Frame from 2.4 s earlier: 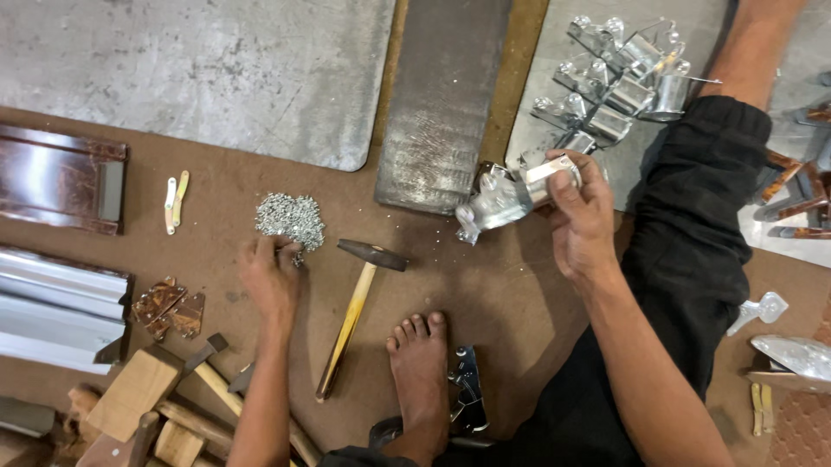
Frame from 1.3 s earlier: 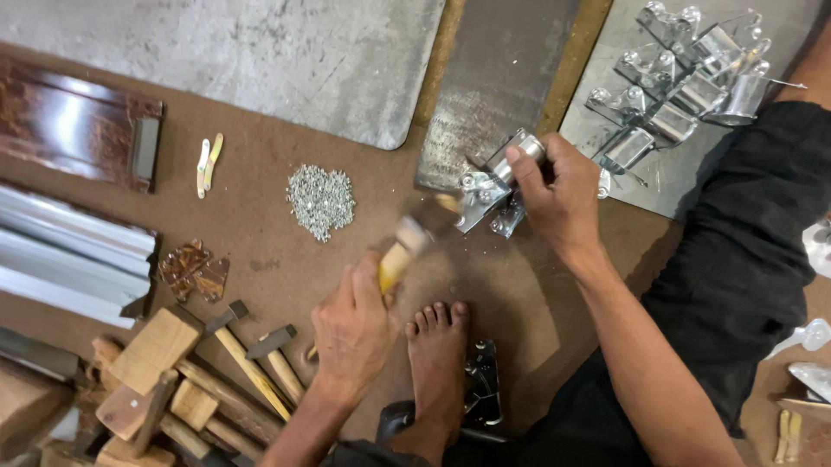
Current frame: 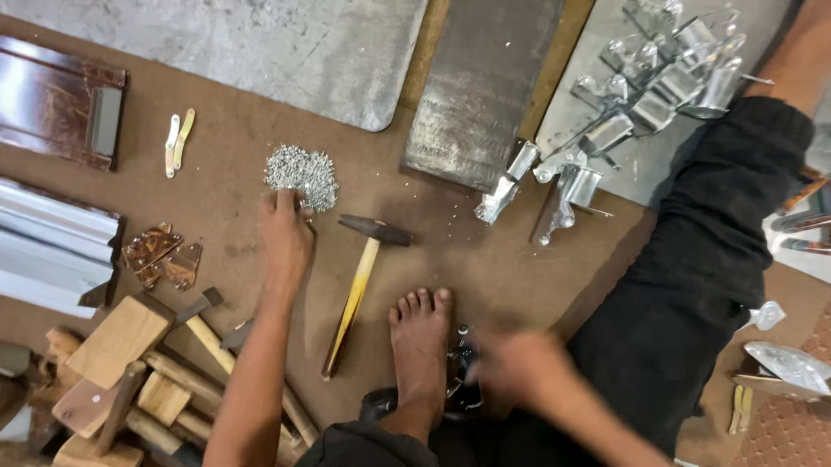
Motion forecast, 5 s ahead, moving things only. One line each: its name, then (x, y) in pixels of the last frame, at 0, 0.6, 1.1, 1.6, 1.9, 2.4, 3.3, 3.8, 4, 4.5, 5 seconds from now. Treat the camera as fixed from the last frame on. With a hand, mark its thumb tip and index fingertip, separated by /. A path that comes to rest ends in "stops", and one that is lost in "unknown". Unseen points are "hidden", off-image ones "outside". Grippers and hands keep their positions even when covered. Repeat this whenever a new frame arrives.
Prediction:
yellow-handled hammer: (360, 283) (360, 283) (360, 283) (366, 278) (400, 270) (330, 294) (366, 280) stops
shiny metal latch: (465, 370) (550, 270) (517, 144) (482, 168) (481, 166) (483, 168) (499, 175) (507, 181) (507, 178) (504, 170) (493, 178)
left hand: (302, 203)/(299, 188) (289, 192)/(291, 181) (452, 174)/(450, 162) (367, 290)/(352, 269) (388, 274)/(375, 253) (424, 305)/(411, 272) (292, 177)/(296, 149) (285, 196)/(289, 187) (278, 202)/(280, 191) (456, 157)/(445, 147) (366, 300)/(354, 289)
right hand: (481, 375)/(485, 344) (543, 292)/(575, 230) (497, 178)/(527, 115) (473, 192)/(482, 134) (475, 193)/(480, 133) (479, 187)/(480, 132) (500, 200)/(516, 149) (499, 202)/(513, 151) (498, 204)/(511, 149) (491, 197)/(517, 148) (476, 198)/(500, 150)

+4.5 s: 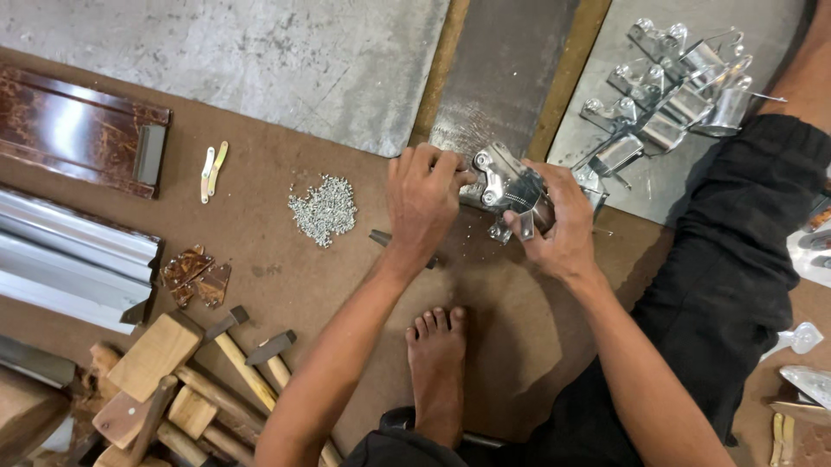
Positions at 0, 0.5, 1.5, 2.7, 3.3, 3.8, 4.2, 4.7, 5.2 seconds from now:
yellow-handled hammer: (387, 246) (379, 296) (413, 223) (387, 294) (382, 287) (382, 287) (382, 287) (381, 291) (414, 225)
shiny metal latch: (513, 185) (500, 194) (501, 195) (492, 190) (518, 189) (521, 194) (527, 201) (501, 195) (508, 193)
left hand: (468, 174)/(458, 165) (381, 315)/(369, 303) (397, 257)/(386, 232) (403, 309)/(401, 295) (319, 226)/(321, 210) (314, 221)/(310, 213) (459, 181)/(460, 177) (376, 320)/(367, 296) (387, 281)/(384, 244)
right hand: (503, 212)/(528, 164) (488, 213)/(510, 167) (492, 211)/(504, 167) (485, 209)/(504, 164) (510, 215)/(533, 159) (505, 226)/(534, 157) (516, 234)/(542, 172) (494, 228)/(507, 165) (496, 220)/(513, 182)

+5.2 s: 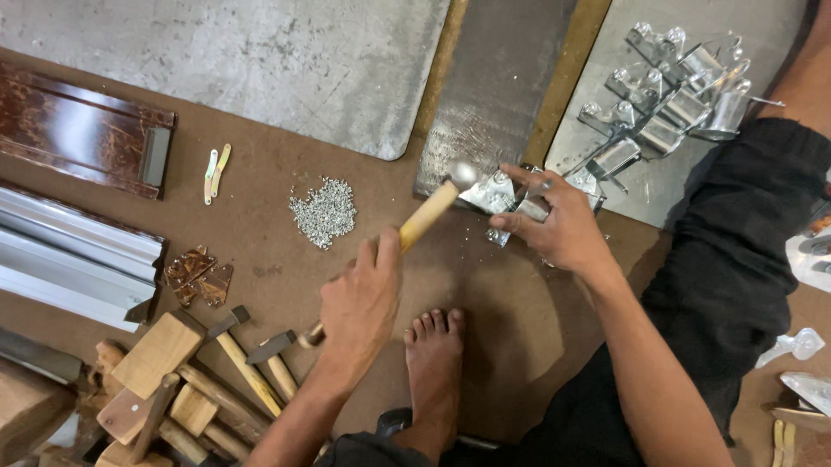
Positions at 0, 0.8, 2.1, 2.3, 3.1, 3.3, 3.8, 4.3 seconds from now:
yellow-handled hammer: (413, 228) (391, 290) (390, 293) (388, 289) (375, 295) (407, 238) (403, 264) (390, 292)
shiny metal latch: (506, 197) (501, 202) (497, 187) (486, 181) (484, 180) (488, 181) (490, 180) (528, 254)
left hand: (387, 283)/(384, 247) (404, 306)/(394, 287) (383, 317)/(369, 297) (398, 317)/(371, 290) (387, 260)/(356, 260) (391, 270)/(377, 244) (401, 282)/(402, 271) (316, 210)/(318, 202)
right hand: (494, 224)/(512, 186) (506, 236)/(517, 163) (505, 155)/(522, 160) (486, 151)/(510, 153) (479, 147)/(506, 151) (471, 141)/(505, 143) (467, 139)/(499, 138) (651, 167)/(665, 146)

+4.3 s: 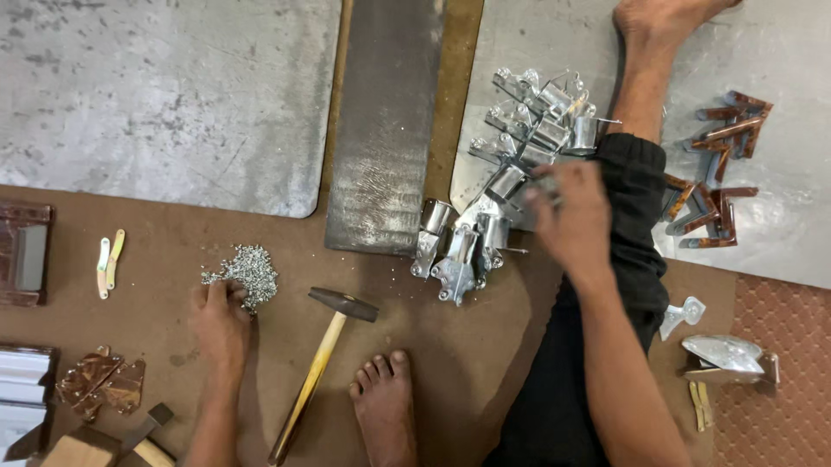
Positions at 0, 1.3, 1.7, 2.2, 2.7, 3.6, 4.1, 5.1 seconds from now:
yellow-handled hammer: (318, 363) (318, 363) (311, 346) (315, 287) (328, 312) (306, 364) (306, 364) (324, 335)
shiny metal latch: (515, 156) (402, 203) (385, 216) (379, 222) (374, 219) (419, 232) (420, 235) (401, 235)
left hand: (233, 280)/(234, 272) (338, 333)/(304, 317) (330, 366)/(309, 341) (318, 321)/(307, 292) (349, 317)/(337, 311) (231, 291)/(228, 278) (366, 235)/(367, 224) (319, 326)/(292, 309)
right hand: (532, 189)/(537, 170) (404, 225)/(425, 166) (386, 238)/(389, 189) (397, 244)/(380, 194) (391, 240)/(380, 192) (418, 279)/(429, 210) (419, 282)/(429, 212) (410, 288)/(398, 217)

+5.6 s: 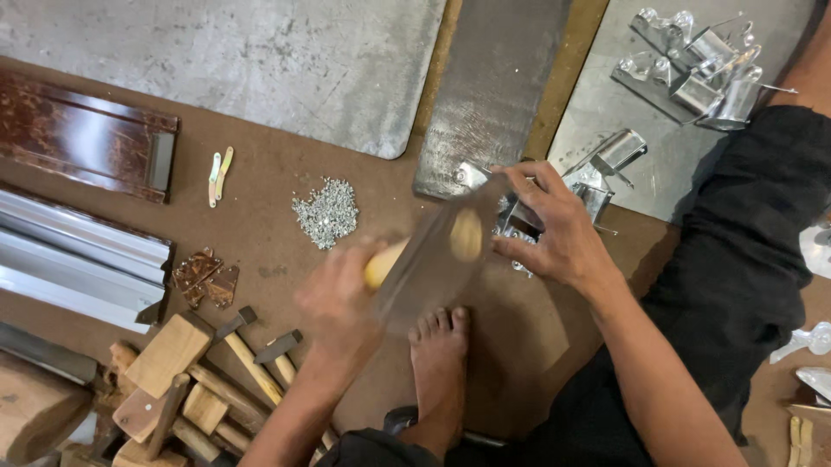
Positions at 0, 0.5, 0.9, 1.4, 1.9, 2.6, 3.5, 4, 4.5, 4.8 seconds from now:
yellow-handled hammer: (390, 266) (383, 259) (212, 290) (398, 292) (393, 292) (393, 292) (407, 234) (410, 232) (385, 293) (385, 293)
shiny metal latch: (493, 192) (505, 195) (499, 192) (515, 188) (526, 195) (519, 202) (501, 199) (502, 197) (565, 206) (576, 219)
left hand: (396, 269)/(377, 247) (385, 270)/(375, 255) (407, 315)/(403, 280) (385, 300)/(384, 273) (324, 228)/(323, 215) (428, 233)/(394, 198) (386, 273)/(385, 247) (402, 260)/(395, 246) (332, 229)/(323, 214) (307, 230)/(309, 220)
right hand: (489, 247)/(497, 172) (485, 252)/(495, 173) (485, 244)/(499, 168) (512, 218)/(519, 158) (577, 194)/(540, 153) (512, 233)/(524, 168) (489, 225)/(499, 166) (484, 223)/(496, 163) (599, 201)/(595, 138) (601, 168)/(598, 151)

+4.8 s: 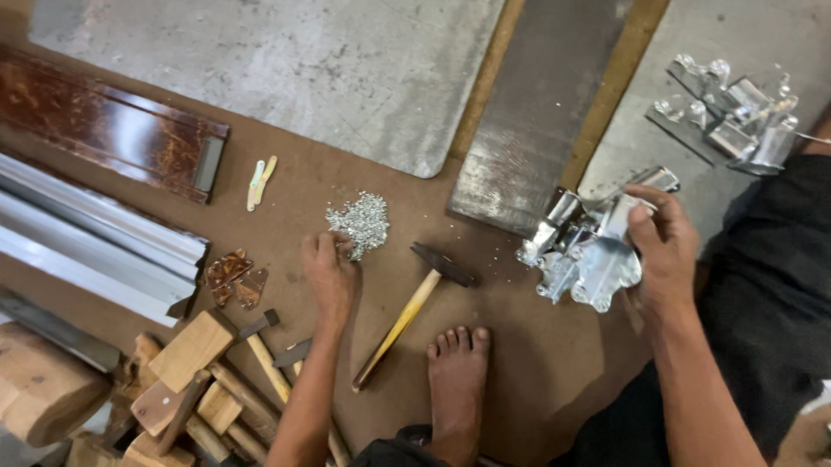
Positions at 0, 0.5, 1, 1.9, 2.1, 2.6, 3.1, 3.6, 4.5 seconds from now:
yellow-handled hammer: (410, 309) (410, 309) (414, 307) (452, 267) (421, 313) (416, 291) (416, 291) (416, 291) (416, 273)
shiny metal latch: (613, 253) (587, 244) (527, 207) (528, 207) (506, 185) (348, 93) stops
shiny metal latch: (704, 130) (704, 130) (704, 130) (704, 130) (704, 130) (704, 130) (723, 128) (683, 138) (524, 191)
left hand: (338, 243)/(341, 233) (484, 224)/(487, 208) (417, 327)/(405, 313) (433, 298)/(429, 284) (436, 323)/(428, 312) (391, 211)/(376, 170) (365, 226)/(361, 223) (487, 207)/(490, 201) (417, 293)/(397, 270)
right hand: (634, 205)/(631, 189) (612, 192)/(621, 202) (516, 177)/(546, 183) (516, 174)/(541, 177) (511, 151)/(532, 161) (707, 150)/(772, 92) (721, 155)/(789, 102) (692, 138)/(715, 128) (530, 217)/(540, 171)

